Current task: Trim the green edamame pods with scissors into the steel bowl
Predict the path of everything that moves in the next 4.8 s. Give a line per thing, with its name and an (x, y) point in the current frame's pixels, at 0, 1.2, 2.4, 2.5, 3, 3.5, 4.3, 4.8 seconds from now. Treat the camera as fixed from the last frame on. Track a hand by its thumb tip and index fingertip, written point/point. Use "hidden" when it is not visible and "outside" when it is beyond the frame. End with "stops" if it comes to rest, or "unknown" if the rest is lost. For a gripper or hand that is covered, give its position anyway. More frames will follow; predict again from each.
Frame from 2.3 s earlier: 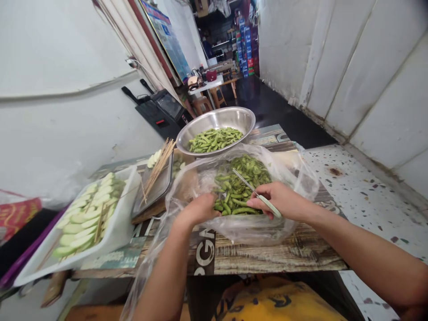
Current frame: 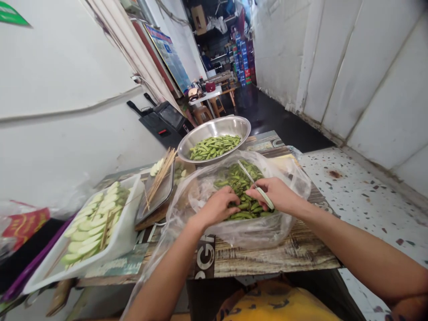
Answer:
scissors with pale green handles: (257, 187) (255, 200) (251, 198) stops
handful of green edamame pods: (231, 204) (229, 194) (229, 187) (231, 187) (226, 186) (217, 181) (213, 186) (217, 189)
left hand: (239, 208)/(240, 206) (235, 197)/(237, 196) (237, 187)/(228, 189) (240, 189)/(231, 191) (233, 185)/(229, 187) (225, 181)/(220, 183) (213, 187)/(220, 181) (225, 188)/(227, 188)
right hand: (244, 195)/(253, 198) (244, 210)/(254, 212) (238, 203)/(252, 212) (239, 200)/(248, 210) stops

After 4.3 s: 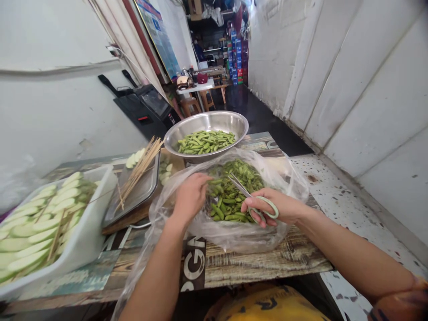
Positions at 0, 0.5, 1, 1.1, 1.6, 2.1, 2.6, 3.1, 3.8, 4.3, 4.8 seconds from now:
scissors with pale green handles: (253, 197) (253, 197) (251, 201) (250, 202) (250, 204) (251, 199) (250, 201) (253, 196) (247, 207) (247, 206) (249, 200)
handful of green edamame pods: (205, 184) (209, 187) (216, 187) (214, 186) (212, 186) (200, 184) (210, 188) (193, 183) (213, 191) (214, 192) (213, 185)
left hand: (206, 185)/(213, 179) (219, 187)/(219, 187) (221, 183)/(226, 183) (225, 188)/(227, 184) (226, 188)/(226, 182) (211, 180)/(213, 179) (220, 186)/(221, 186) (205, 183)/(197, 170) (231, 192)/(227, 197) (231, 195)/(226, 201) (225, 185)/(224, 188)
right hand: (243, 200)/(243, 214) (242, 201)/(244, 213) (240, 206)/(243, 216) (239, 208)/(247, 219) (236, 213)/(245, 217) (236, 205)/(253, 213) (236, 208)/(253, 214) (243, 191)/(243, 210) (236, 216)/(252, 223) (236, 215)/(252, 222) (237, 203)/(241, 213)

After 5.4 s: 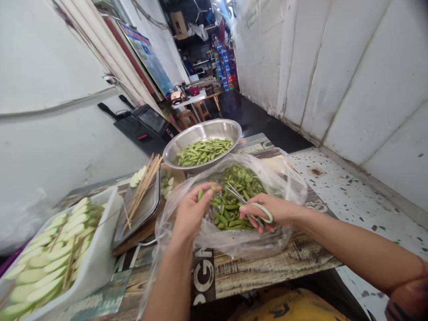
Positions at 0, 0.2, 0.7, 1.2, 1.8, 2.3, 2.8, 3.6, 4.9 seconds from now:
handful of green edamame pods: (211, 194) (210, 194) (214, 196) (200, 200) (203, 196) (207, 190) (207, 190) (207, 190) (215, 196)
right hand: (238, 208)/(243, 221) (238, 208)/(244, 219) (237, 215)/(253, 224) (236, 206)/(246, 214) (238, 209)/(252, 215) (238, 210)/(253, 214) (238, 209)/(254, 214) (237, 211)/(252, 216) (238, 213)/(250, 221)

